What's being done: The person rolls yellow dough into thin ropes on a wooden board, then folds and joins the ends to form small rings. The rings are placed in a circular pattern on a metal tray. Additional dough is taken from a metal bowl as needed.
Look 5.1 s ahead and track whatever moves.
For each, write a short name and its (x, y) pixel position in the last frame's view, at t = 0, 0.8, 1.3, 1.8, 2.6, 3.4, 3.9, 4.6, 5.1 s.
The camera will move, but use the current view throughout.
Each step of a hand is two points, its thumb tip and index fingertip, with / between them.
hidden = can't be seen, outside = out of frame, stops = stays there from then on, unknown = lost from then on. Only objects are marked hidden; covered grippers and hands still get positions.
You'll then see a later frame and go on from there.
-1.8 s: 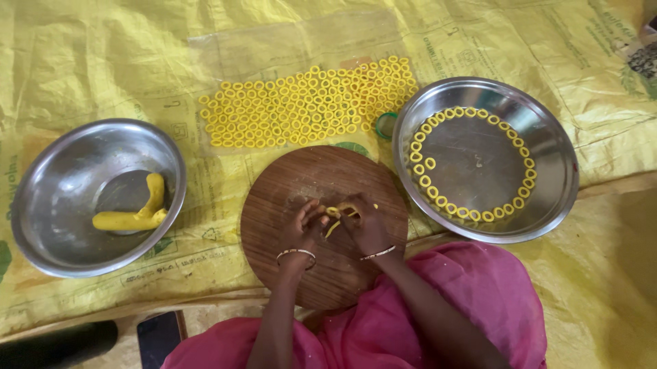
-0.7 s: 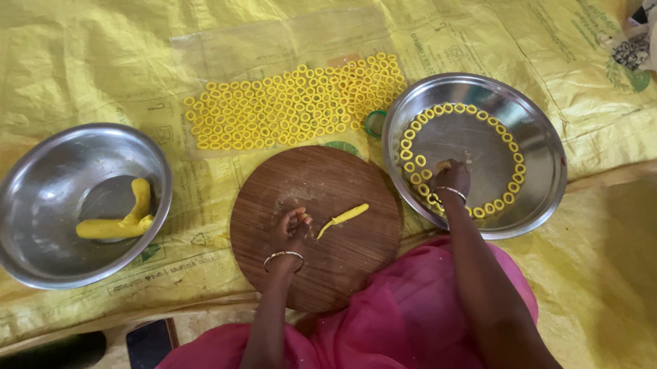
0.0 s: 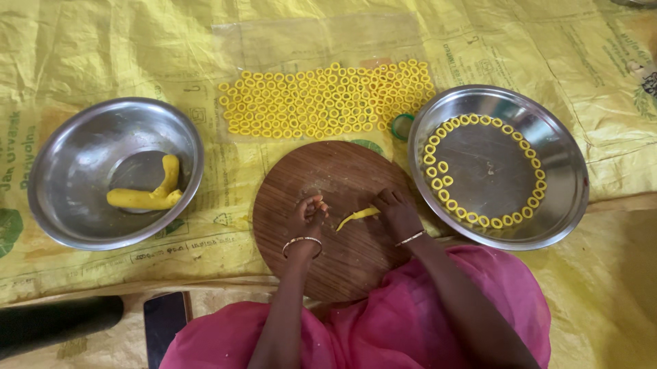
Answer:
yellow dough rope: (359, 214) (341, 226) (340, 223) (341, 214) (342, 208) (347, 225) (345, 203) (346, 210) (345, 203)
left hand: (325, 207)/(320, 198) (299, 194)/(296, 185) (299, 193)/(294, 183) (301, 192)/(296, 184) (302, 191)/(298, 184) (302, 193)/(300, 186) (300, 193)/(299, 184) stops
right hand: (376, 218)/(371, 202) (330, 262)/(327, 228) (320, 260)/(323, 222) (319, 234)/(322, 199) (322, 229)/(327, 193) (341, 250)/(345, 218) (325, 220)/(332, 187) (329, 231)/(341, 198) (328, 218)/(339, 184)

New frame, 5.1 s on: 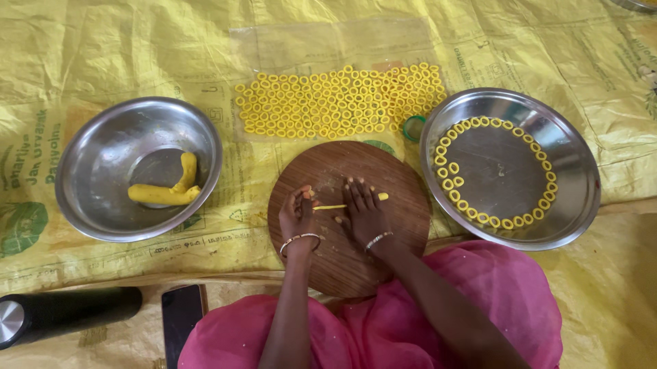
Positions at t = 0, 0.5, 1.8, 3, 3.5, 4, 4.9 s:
yellow dough rope: (353, 203) (356, 204) (370, 196) (376, 190) (382, 186) stops
left hand: (307, 195)/(308, 189) (307, 196)/(309, 188) (331, 209)/(324, 203) (336, 211)/(336, 209) (342, 211)/(340, 210) (334, 221)/(334, 205) (343, 210)/(342, 209)
right hand: (337, 217)/(347, 185) (340, 221)/(351, 188) (348, 227)/(350, 212) (350, 215)/(351, 208) (355, 213)/(352, 200) (350, 216)/(349, 207) (352, 211)/(348, 205)

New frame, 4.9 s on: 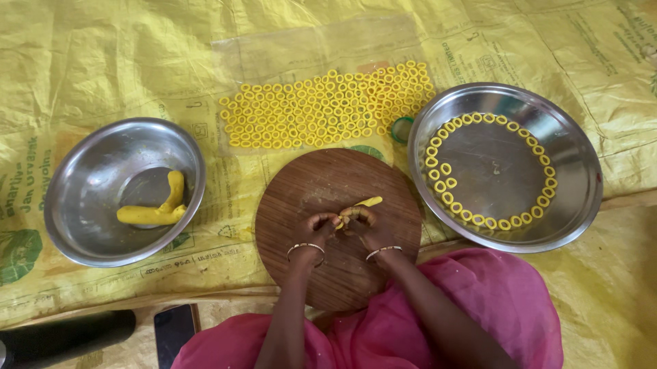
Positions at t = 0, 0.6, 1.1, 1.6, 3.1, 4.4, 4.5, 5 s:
yellow dough rope: (362, 204) (361, 207) (361, 207) (361, 207) (361, 207) (361, 207) (361, 207) (344, 213)
small yellow dough ring: (341, 221) (342, 221) (341, 220) (341, 219) (453, 187) (458, 190) (457, 189) (462, 193)
left hand: (337, 219)/(338, 218) (334, 217)/(337, 219) (336, 220)/(332, 212) (332, 214)/(335, 212) (460, 318)/(473, 264) (288, 226)/(285, 218) (290, 225)/(287, 215) (296, 220)/(293, 210)
right hand: (346, 220)/(343, 213) (353, 215)/(345, 212) (351, 216)/(345, 209) (350, 216)/(344, 209) (466, 183)/(465, 174) (469, 186)/(468, 180) (471, 180)/(466, 172) (368, 209)/(358, 196)

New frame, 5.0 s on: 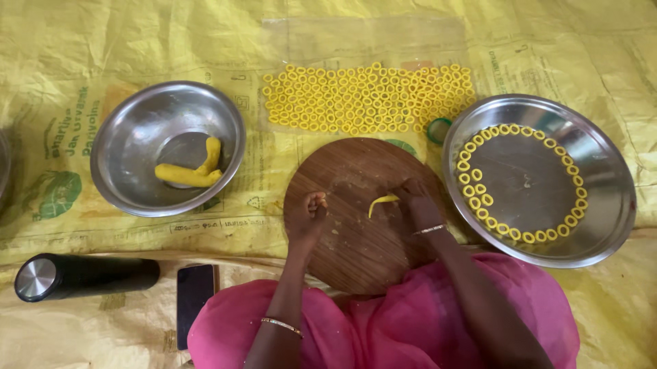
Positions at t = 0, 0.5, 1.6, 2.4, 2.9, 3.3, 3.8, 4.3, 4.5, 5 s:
yellow dough rope: (385, 200) (370, 218) stops
left hand: (324, 205)/(321, 195) (329, 199)/(328, 189) (334, 191)/(332, 191) (333, 202)/(326, 193) (337, 266)/(312, 221) (336, 269)/(314, 222) (329, 245)/(309, 219) (337, 249)/(328, 239) (344, 239)/(342, 230) (378, 245)/(378, 241)
right hand: (398, 204)/(389, 189) (361, 241)/(360, 220) (353, 263)/(359, 228) (395, 239)/(400, 209) (399, 252)/(409, 207) (399, 252)/(407, 204) (397, 234)/(405, 203) (394, 219)/(403, 202) (394, 215)/(402, 201) (396, 238)/(399, 204)

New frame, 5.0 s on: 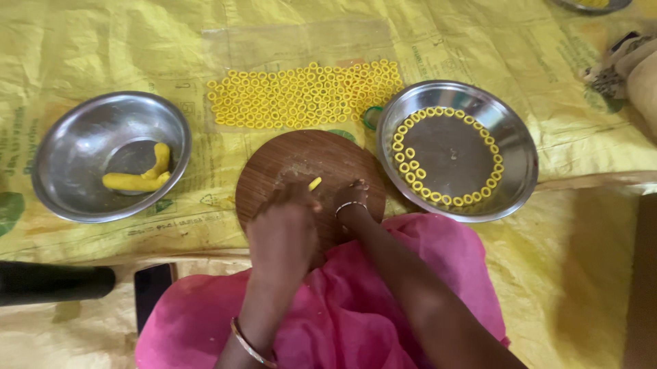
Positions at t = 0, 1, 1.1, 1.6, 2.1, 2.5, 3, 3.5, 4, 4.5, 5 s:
left hand: (306, 208)/(305, 204) (245, 177)/(250, 188) (223, 173)/(226, 180) (202, 181)/(205, 183) (206, 185)/(213, 183) (209, 191)/(202, 190) (201, 189)/(197, 191) (207, 177)/(205, 187) (215, 186)/(208, 195) (243, 188)/(225, 181) (222, 185)/(226, 185)
right hand: (350, 221)/(350, 190) (361, 226)/(357, 199) (361, 228)/(357, 198) (353, 212)/(357, 199) (351, 213)/(358, 196) (351, 213)/(356, 198) (344, 210)/(355, 198) (350, 232)/(354, 197) (289, 170)/(247, 176) (265, 175)/(222, 184) (247, 185)/(223, 201)

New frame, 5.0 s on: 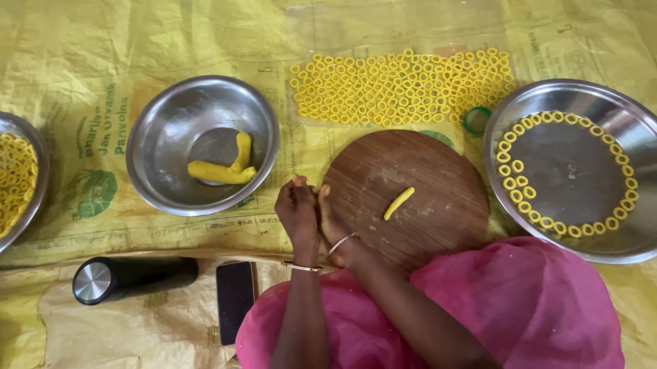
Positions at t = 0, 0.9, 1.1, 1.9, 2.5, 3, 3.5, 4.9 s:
left hand: (303, 182)/(306, 182) (321, 190)/(314, 171) (301, 188)/(299, 178) (292, 181)/(292, 180) (289, 185)/(287, 180) (286, 186)/(284, 183) (286, 187)/(285, 183) (264, 191)/(276, 192)
right hand: (330, 187)/(301, 196) (346, 172)/(305, 174) (337, 176)/(311, 177) (308, 183)/(300, 183) (313, 170)/(315, 189) (303, 191)/(301, 180) (306, 186)/(302, 191) (305, 219)/(297, 224)

